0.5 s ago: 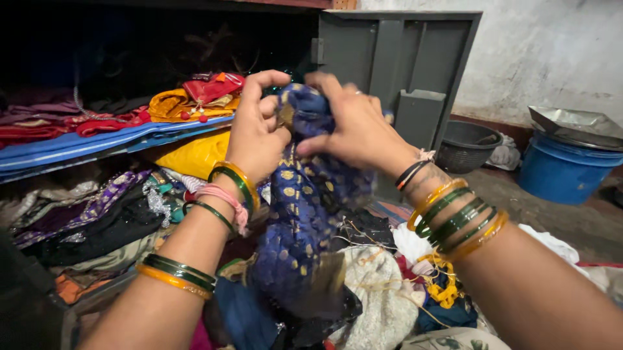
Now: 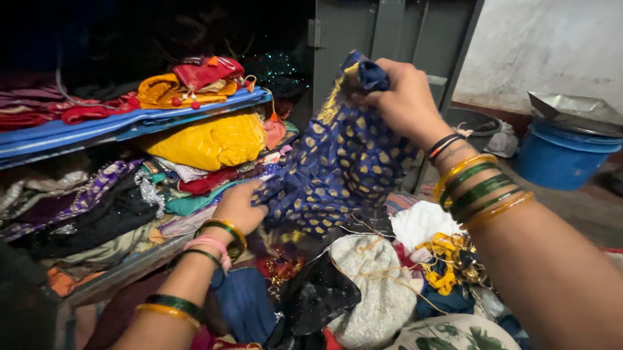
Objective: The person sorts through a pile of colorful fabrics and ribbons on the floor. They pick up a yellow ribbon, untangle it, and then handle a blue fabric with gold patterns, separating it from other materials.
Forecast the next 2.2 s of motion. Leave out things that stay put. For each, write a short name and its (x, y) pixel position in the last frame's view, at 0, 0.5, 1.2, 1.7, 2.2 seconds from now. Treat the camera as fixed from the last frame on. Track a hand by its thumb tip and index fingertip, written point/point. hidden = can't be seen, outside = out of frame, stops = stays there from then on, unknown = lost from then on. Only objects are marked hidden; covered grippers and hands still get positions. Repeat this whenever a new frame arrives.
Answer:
blue fabric with gold patterns: (331, 165) (369, 163) (297, 201) (311, 247) (324, 256)
left hand: (269, 212)/(271, 189) (327, 251)/(316, 235) (195, 220)/(194, 194) (243, 223)/(249, 203) (377, 287)/(350, 245)
right hand: (358, 100)/(365, 84) (384, 84)/(382, 83) (411, 196)/(399, 199) (327, 270)/(320, 262) (369, 249)/(391, 250)

